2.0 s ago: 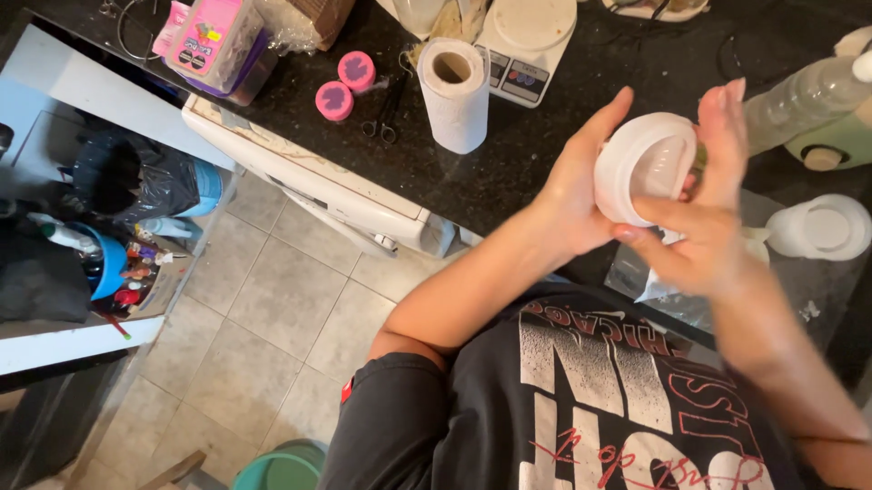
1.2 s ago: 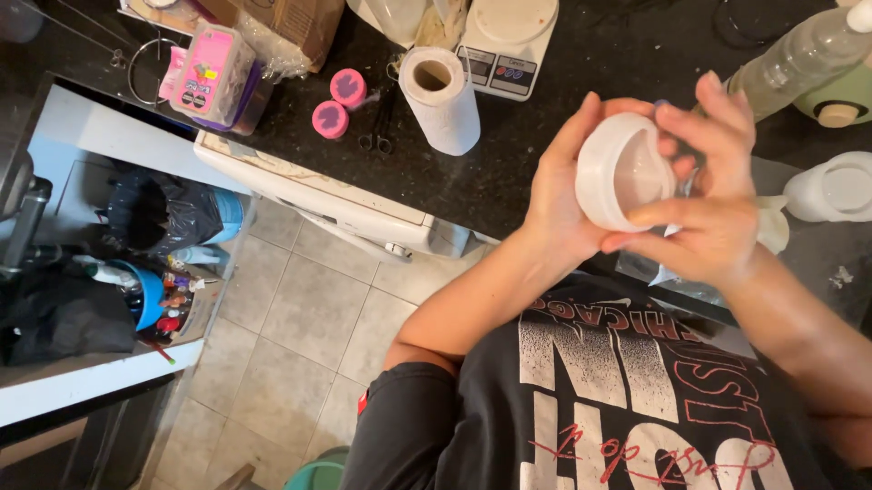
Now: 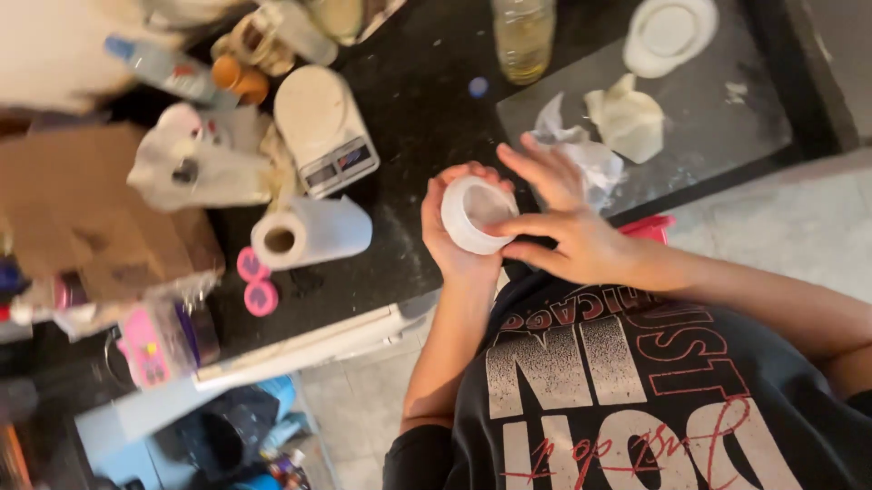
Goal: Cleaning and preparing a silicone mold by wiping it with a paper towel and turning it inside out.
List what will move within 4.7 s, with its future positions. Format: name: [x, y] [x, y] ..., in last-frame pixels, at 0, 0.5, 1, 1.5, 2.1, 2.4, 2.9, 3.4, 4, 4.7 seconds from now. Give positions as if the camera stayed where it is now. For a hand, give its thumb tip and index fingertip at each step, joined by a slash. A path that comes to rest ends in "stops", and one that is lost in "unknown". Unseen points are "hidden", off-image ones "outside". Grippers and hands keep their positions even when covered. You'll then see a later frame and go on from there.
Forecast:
small round white silicone mold: [480, 214] [711, 93] [699, 91] stops
floppy cream-colored mold: [627, 118] [627, 118] [627, 118] [528, 120] [488, 171] [465, 182] [459, 190] [466, 190] [460, 186] [466, 225]
left hand: [437, 183]/[466, 176] [539, 158]/[556, 160] [487, 185]/[503, 186] [452, 206]/[441, 178] [421, 228]/[419, 215] [448, 232]/[446, 221] [428, 223]/[425, 233] [424, 227]/[433, 214] [442, 243]/[432, 229] [460, 244]/[436, 271]
right hand: [505, 249]/[489, 233] [707, 107]/[713, 102] [641, 126]/[650, 101] [583, 113]/[571, 116] [547, 163]/[534, 148] [515, 161]/[504, 123] [487, 217]/[497, 222] [455, 247]/[463, 250] [490, 221]/[479, 200] [470, 228]/[436, 200]

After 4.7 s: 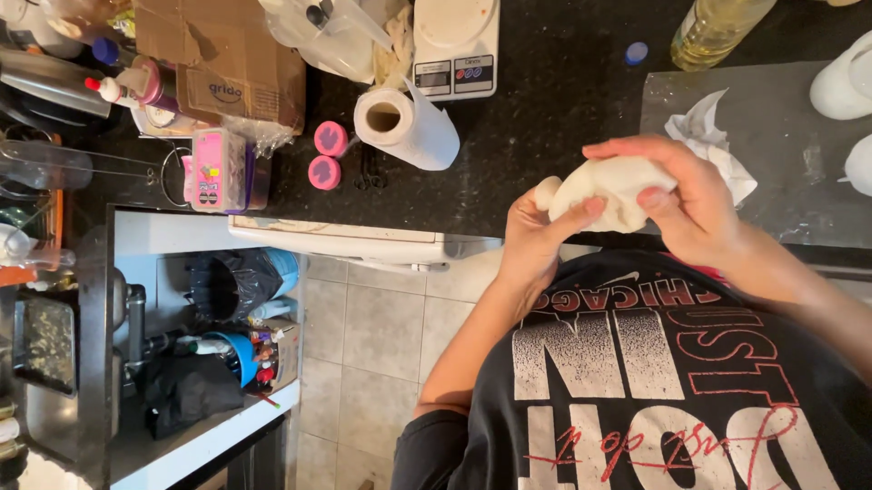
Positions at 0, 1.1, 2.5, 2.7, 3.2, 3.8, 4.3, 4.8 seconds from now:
floppy cream-colored mold: [608, 191] [609, 182] [669, 234] [675, 194] [571, 88] [561, 117] [578, 129] [571, 135]
plastic bottle of yellow oil: [715, 29] [715, 29] [715, 29] [715, 29] [715, 29] outside [742, 70] [716, 80]
left hand: [597, 206]/[554, 224] [594, 205]/[562, 209] [608, 272]/[634, 267] [601, 243]/[621, 236] [493, 120]/[567, 75] [453, 138]/[564, 95] [462, 150]/[581, 102] [462, 154]/[586, 100]
right hand: [645, 189]/[612, 148] [664, 157]/[638, 133] [576, 192]/[565, 188] [591, 165]/[561, 154] [733, 22]/outside [737, 55]/outside [801, 89]/outside [741, 138]/[661, 3]

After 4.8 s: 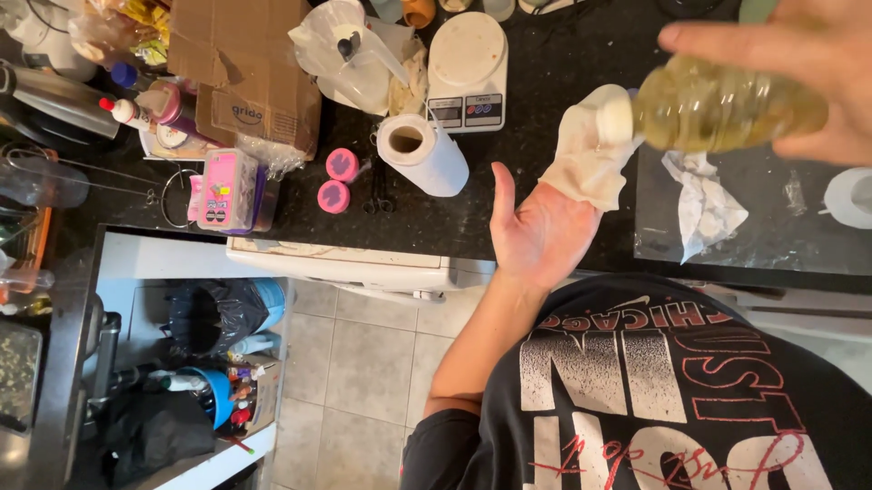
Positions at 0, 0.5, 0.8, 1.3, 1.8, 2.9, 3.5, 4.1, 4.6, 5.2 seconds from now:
floppy cream-colored mold: [593, 150] [600, 140] [607, 143] [613, 150] [629, 162] [629, 162] [566, 140] [586, 140] [583, 127] [611, 135]
plastic bottle of yellow oil: [718, 105] [785, 77] [785, 45] [765, 45] stops
left hand: [497, 162]/[606, 120] [502, 159]/[600, 127] [511, 160]/[603, 123] [511, 170]/[615, 140] [516, 177]/[625, 153] [506, 189]/[632, 156] [507, 232]/[587, 157] [522, 233]/[593, 157] [524, 212]/[595, 141] [522, 153]/[605, 131]
right hand: [744, 153]/[678, 34] [738, 126]/[791, 0] [739, 53]/outside [738, 101]/[803, 42] [641, 178]/[627, 166] [668, 233]/[603, 167] [582, 239]/[574, 179] [641, 214]/[608, 152] [617, 203]/[576, 136] [716, 155]/[707, 141]

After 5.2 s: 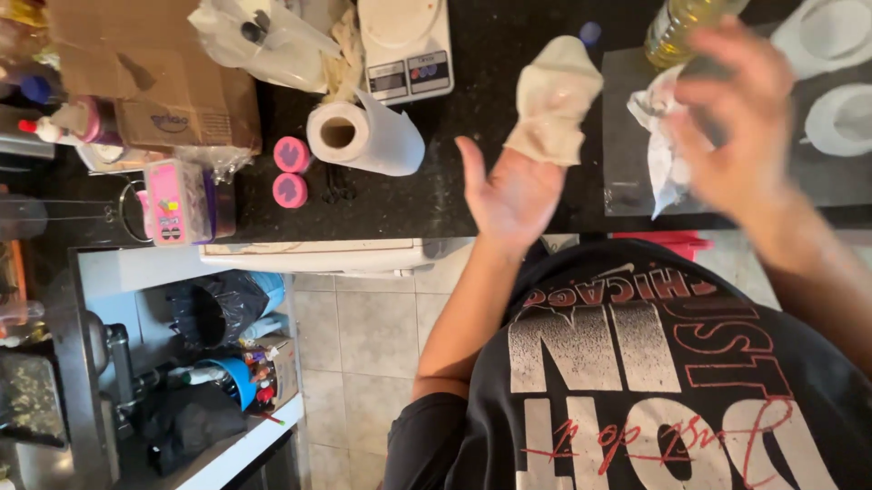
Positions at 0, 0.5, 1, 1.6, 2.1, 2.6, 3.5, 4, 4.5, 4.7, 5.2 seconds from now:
floppy cream-colored mold: [556, 102] [519, 119] [519, 129] [521, 131] [496, 129] [591, 128] [638, 115] [557, 113] [545, 126] [569, 126] [589, 159]
crumpled white paper towel: [662, 139] [639, 144] [592, 194] [542, 193] [505, 237] [579, 246] outside [691, 148] [711, 182] stops
left hand: [461, 135]/[549, 99] [425, 161]/[507, 121] [422, 175]/[499, 131] [453, 208]/[540, 124] [462, 215]/[534, 139] [488, 198]/[600, 136] [517, 162]/[644, 127] [466, 140]/[541, 110] [466, 157]/[534, 131] [477, 158]/[557, 132] [459, 165]/[575, 143]
right hand: [676, 110]/[665, 95] [642, 138]/[623, 114] [559, 167]/[565, 158] [588, 113]/[553, 92] [535, 182]/[541, 183] [618, 156]/[599, 163] [712, 112]/[695, 108] [681, 148]/[679, 105] [614, 185]/[611, 160] [585, 201]/[602, 115] [582, 222]/[555, 179]

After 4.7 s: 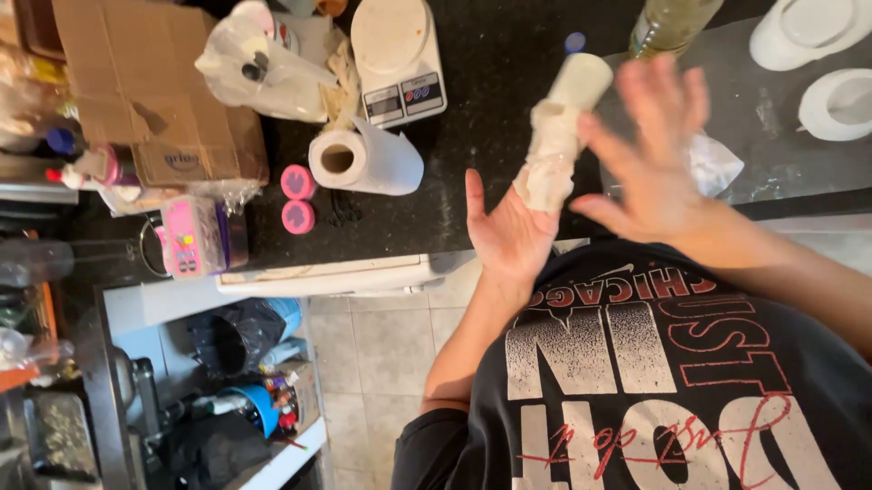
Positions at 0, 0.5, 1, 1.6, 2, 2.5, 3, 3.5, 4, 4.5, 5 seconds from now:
floppy cream-colored mold: [560, 132] [577, 162] [584, 159] [581, 157] [579, 162] [567, 161] [552, 157] [558, 154] stops
left hand: [473, 170]/[549, 139] [452, 178]/[562, 147] [454, 174]/[579, 146] [445, 181]/[575, 145] [447, 201]/[574, 161] [450, 240]/[562, 167] [449, 248]/[552, 168] [454, 257]/[563, 166] [468, 259]/[552, 177] [481, 269]/[580, 164] [480, 263]/[584, 167]
right hand: [579, 203]/[588, 119] [578, 224]/[547, 184] [567, 217]/[554, 225] [589, 212]/[571, 191] [603, 215]/[569, 174] [576, 197]/[544, 180] [594, 188]/[558, 166] [581, 244]/[560, 139] [584, 249]/[559, 150] [577, 251]/[531, 143] [584, 243]/[525, 139]

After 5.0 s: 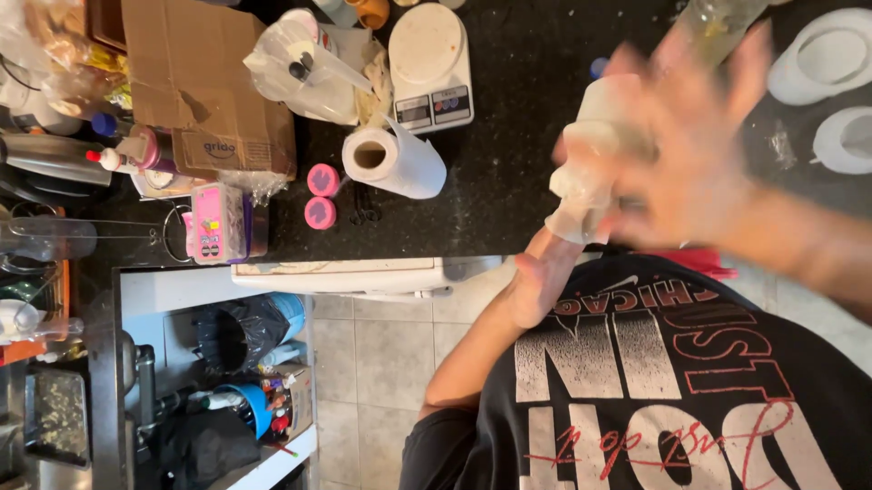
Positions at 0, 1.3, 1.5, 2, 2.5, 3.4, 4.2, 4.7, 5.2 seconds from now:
floppy cream-colored mold: [594, 158] [566, 153] [560, 159] [558, 143] [546, 148] [599, 154] [581, 150] [584, 156] [582, 158]
left hand: [512, 252]/[611, 176] [464, 216]/[574, 180] [446, 210]/[580, 150] [462, 236]/[559, 161] [423, 224]/[533, 175] [441, 200]/[579, 188] [429, 194]/[572, 155] [440, 208]/[583, 159] [436, 217]/[582, 161]
right hand: [610, 242]/[559, 145] [588, 287]/[547, 217] [622, 289]/[580, 234] [604, 265]/[573, 189] [625, 280]/[583, 225] [595, 238]/[570, 239] [620, 237]/[576, 160] [632, 238]/[601, 160] [643, 242]/[608, 167]

